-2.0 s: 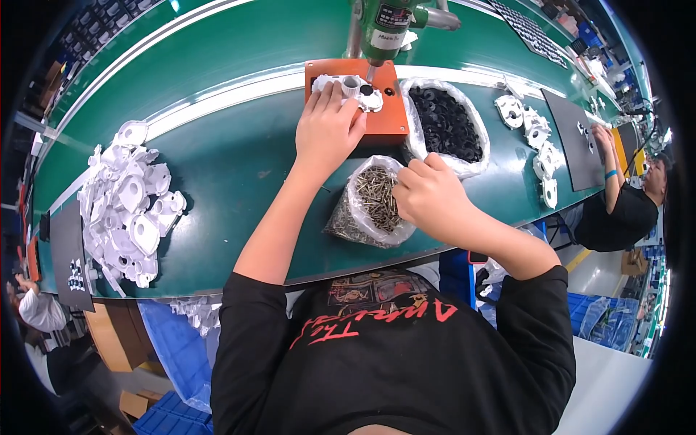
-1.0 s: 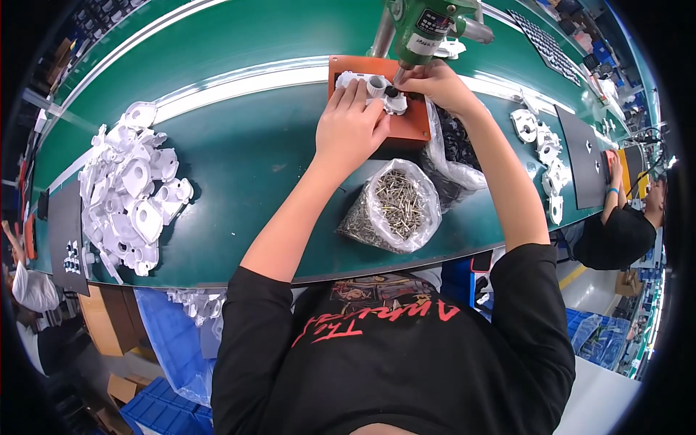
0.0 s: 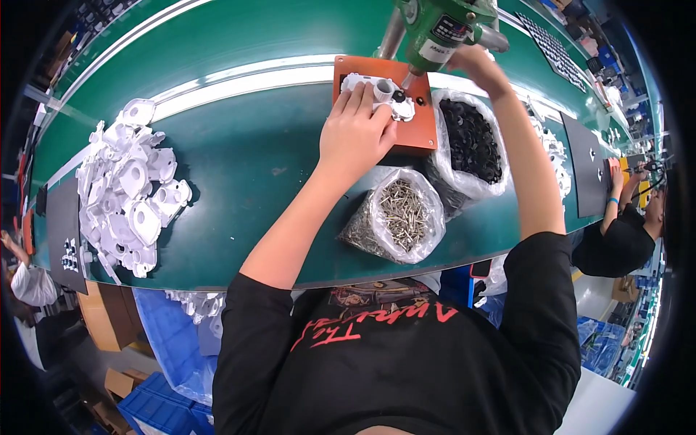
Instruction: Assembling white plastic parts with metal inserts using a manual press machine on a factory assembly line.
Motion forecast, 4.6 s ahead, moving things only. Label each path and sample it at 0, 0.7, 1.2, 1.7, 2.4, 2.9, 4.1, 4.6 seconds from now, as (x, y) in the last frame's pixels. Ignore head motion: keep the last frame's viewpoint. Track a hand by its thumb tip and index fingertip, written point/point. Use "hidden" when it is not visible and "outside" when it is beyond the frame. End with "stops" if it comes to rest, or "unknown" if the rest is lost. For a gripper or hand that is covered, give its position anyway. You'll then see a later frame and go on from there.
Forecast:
white plastic housing assembly: (381, 96) (381, 96) (381, 96) (381, 96) (381, 96) (395, 98) (298, 57) (157, 105)
metal press lever with red knob: (494, 17) (514, 61) (530, 109) (547, 111) (494, 2) stops
white plastic cover plate: (530, 133) (530, 133) (530, 133) (530, 133) (530, 133) (516, 146) (503, 136) (513, 158)
left hand: (389, 121)/(379, 111) (383, 123)/(375, 114) (384, 124)/(374, 112) (379, 124)/(369, 112) (381, 123)/(372, 97) (375, 101)/(373, 70) (285, 57)/(265, 43) (161, 118)/(137, 97)

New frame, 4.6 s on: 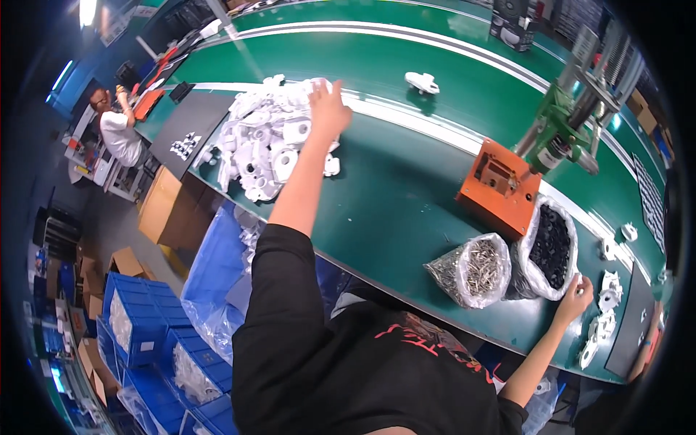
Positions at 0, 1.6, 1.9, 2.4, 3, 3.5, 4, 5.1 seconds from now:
white plastic housing assembly: hidden (539, 242) (536, 251) (530, 252) (522, 260) (521, 196) (506, 178) (506, 181)
left hand: (345, 106)/(336, 78) (515, 267)/(525, 238) (511, 275)/(525, 257) (514, 277)/(519, 261) (508, 270)/(508, 248) (506, 201)/(512, 201) (493, 182)/(497, 178) (499, 203)/(501, 191)
right hand: (577, 278)/(584, 277) (529, 266)/(564, 235) (523, 271)/(558, 240) (517, 274)/(556, 233) (489, 291)/(549, 250) (516, 314)/(519, 302) (529, 295)/(531, 286) (529, 193)/(531, 185)

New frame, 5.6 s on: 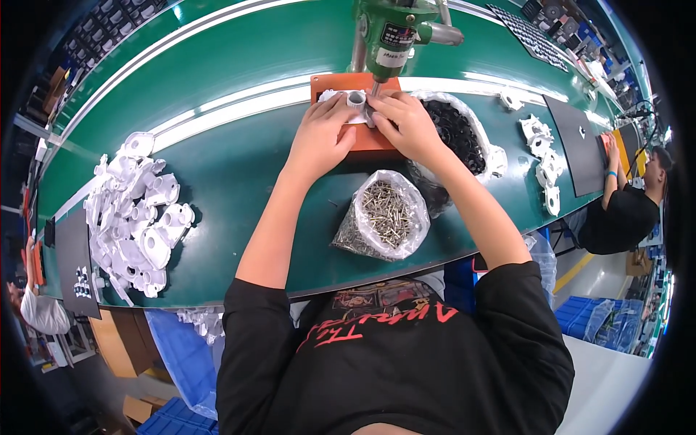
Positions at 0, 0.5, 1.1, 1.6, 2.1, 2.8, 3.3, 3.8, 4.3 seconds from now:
metal press lever with red knob: (444, 12) (444, 12) (444, 12) (444, 12) (444, 12) (444, 12) (444, 12) (444, 12) (469, 25)
left hand: (351, 128)/(351, 107) (358, 135)/(344, 99) (354, 127)/(343, 99) (354, 127)/(342, 99) (356, 127)/(344, 108) (356, 128)/(350, 113) (357, 127)/(349, 115) (355, 129)/(349, 115) (373, 134)/(366, 111)
right hand: (376, 117)/(372, 99) (384, 127)/(379, 108) (403, 197)/(402, 190) (399, 197)/(403, 193) (401, 192)/(403, 189) (387, 91)/(386, 95) (380, 94)/(383, 95) (376, 96)/(379, 95) (398, 73)/(394, 76)

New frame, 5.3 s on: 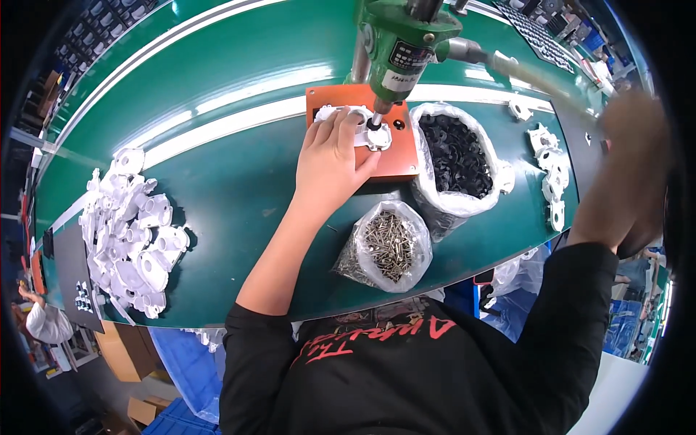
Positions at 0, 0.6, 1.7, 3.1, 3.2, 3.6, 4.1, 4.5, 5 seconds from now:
metal press lever with red knob: (538, 82) (546, 61) (483, 34) stops
white plastic housing assembly: (357, 126) (361, 122) (316, 56) stops
white plastic housing half: hidden hidden hidden (374, 233) (398, 249) (401, 249) (401, 246) (408, 215) (352, 140)
white plastic cover plate: hidden (576, 182) (535, 128) (453, 213) (413, 233) (403, 233) (400, 233) (395, 212) hidden
left hand: (372, 152)/(356, 116) (357, 129)/(346, 93) (170, 211)/(145, 195) (355, 224)/(367, 208) (390, 247)/(400, 231) (386, 240)/(395, 228) (386, 237)/(392, 230) (383, 248)/(370, 209) (334, 161)/(332, 152)

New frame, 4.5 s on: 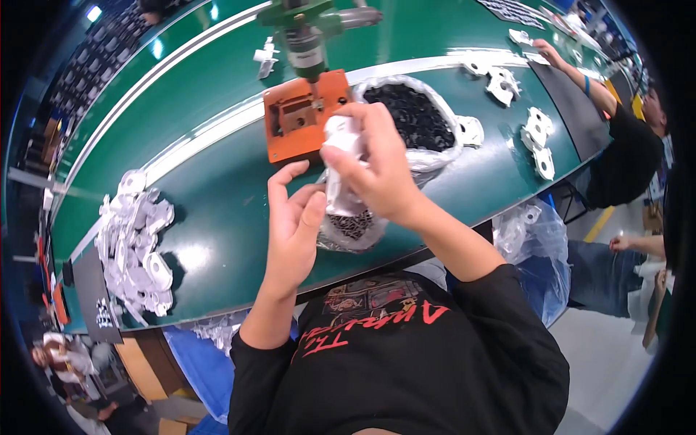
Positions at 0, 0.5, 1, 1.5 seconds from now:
white plastic housing half: (343, 163) (295, 116) (301, 106) (307, 110)
left hand: (320, 194)/(311, 167) (284, 137)/(279, 129) (290, 122)/(291, 119) (312, 130)/(304, 125)
right hand: (328, 151)/(341, 113) (399, 109)/(400, 97) (416, 120)/(418, 116) (404, 106)/(404, 105)

